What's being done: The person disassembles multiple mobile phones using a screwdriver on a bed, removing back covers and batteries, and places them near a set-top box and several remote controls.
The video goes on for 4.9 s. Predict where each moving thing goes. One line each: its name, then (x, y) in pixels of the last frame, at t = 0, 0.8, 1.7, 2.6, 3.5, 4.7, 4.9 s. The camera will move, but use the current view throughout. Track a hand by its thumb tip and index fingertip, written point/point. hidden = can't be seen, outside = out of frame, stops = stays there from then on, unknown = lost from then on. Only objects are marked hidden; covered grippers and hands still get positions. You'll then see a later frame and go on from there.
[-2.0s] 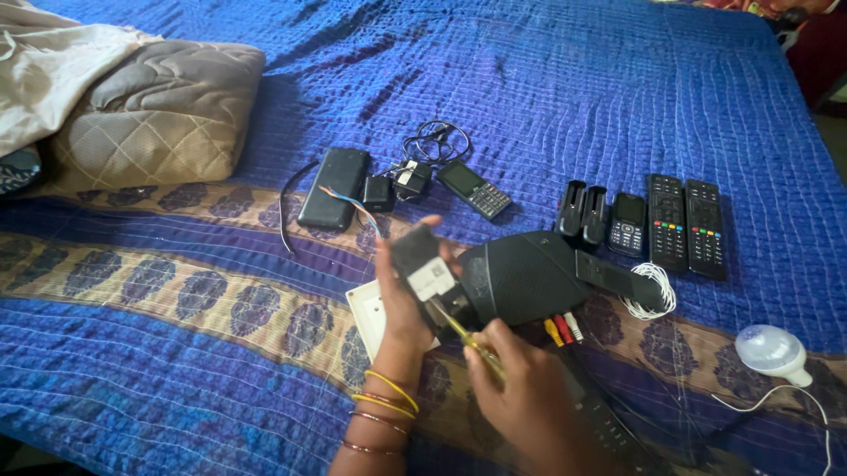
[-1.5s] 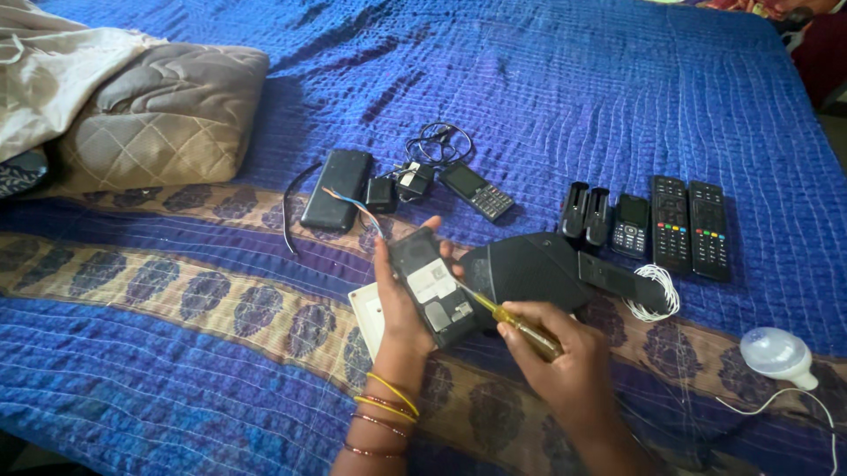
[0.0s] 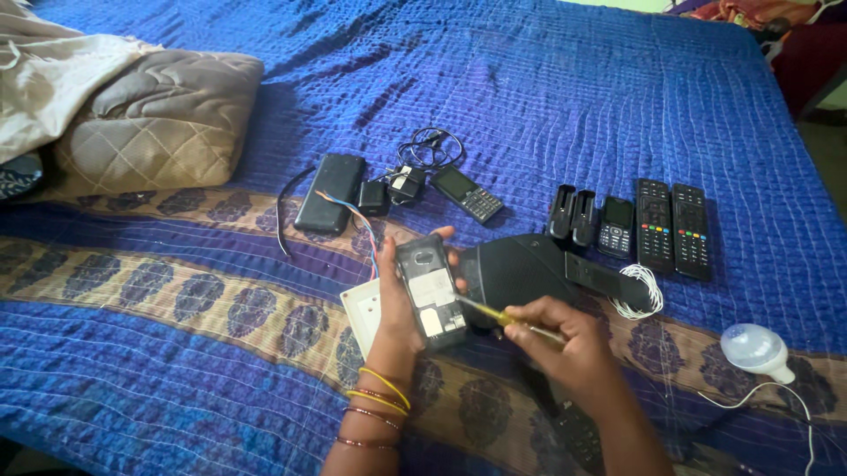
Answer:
black mobile phone with open back: (431, 291) (448, 298) (448, 299) (455, 307) (451, 305) (439, 292) (442, 293)
yellow-handled screwdriver: (510, 321) (501, 319) (503, 360) (493, 344) (489, 354) (526, 342) (520, 349)
left hand: (386, 236)/(450, 231) (408, 240)/(469, 237) (409, 243)/(472, 235) (418, 242)/(488, 245) (408, 241)/(481, 240) (393, 237)/(456, 227) (397, 240)/(459, 228)
right hand: (511, 332)/(506, 318) (502, 332)/(509, 312) (503, 373)/(503, 353) (499, 361)/(498, 350) (497, 375)/(498, 353) (529, 360)/(525, 339) (517, 360)/(513, 338)

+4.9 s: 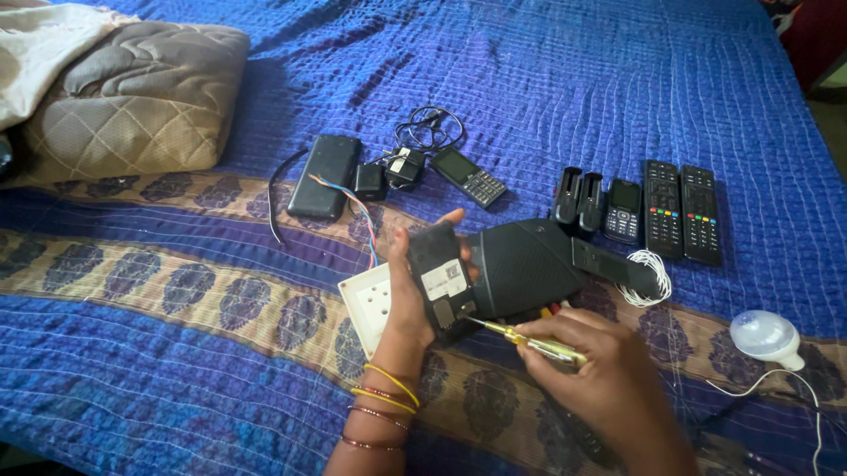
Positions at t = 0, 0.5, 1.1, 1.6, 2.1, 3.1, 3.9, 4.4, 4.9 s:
black mobile phone with open back: (443, 282) (445, 284) (453, 287) (441, 282) (440, 280) (437, 279) (458, 295) (470, 305) (464, 305)
yellow-handled screwdriver: (525, 340) (515, 349) (519, 355) (525, 323) (521, 320) (526, 342) (524, 312) (537, 313) (601, 298)
left hand: (395, 226)/(460, 213) (404, 235)/(466, 217) (419, 262)/(471, 229) (390, 234)/(452, 225) (388, 233)/(450, 223) (383, 230)/(449, 219) (412, 237)/(481, 233) (428, 240)/(499, 241) (417, 240)/(496, 243)
right hand: (523, 351)/(518, 328) (513, 363)/(513, 340) (514, 368)/(510, 345) (526, 334)/(533, 318) (524, 329)/(529, 317) (532, 361)/(530, 344) (528, 325)/(535, 314) (536, 327)/(546, 313) (607, 313)/(620, 297)

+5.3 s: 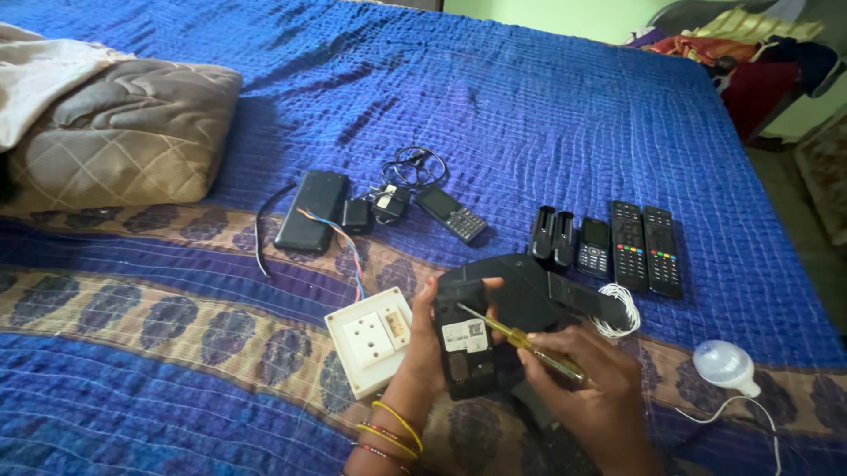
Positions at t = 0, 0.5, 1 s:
black mobile phone with open back: (464, 337) (457, 322) (472, 298)
yellow-handled screwdriver: (521, 341) (591, 305) (527, 302)
left hand: (426, 274)/(497, 282) (416, 263)/(476, 256) (478, 295)/(479, 280)
right hand: (529, 359)/(535, 340) (603, 325)/(607, 301) (515, 336)/(520, 320)

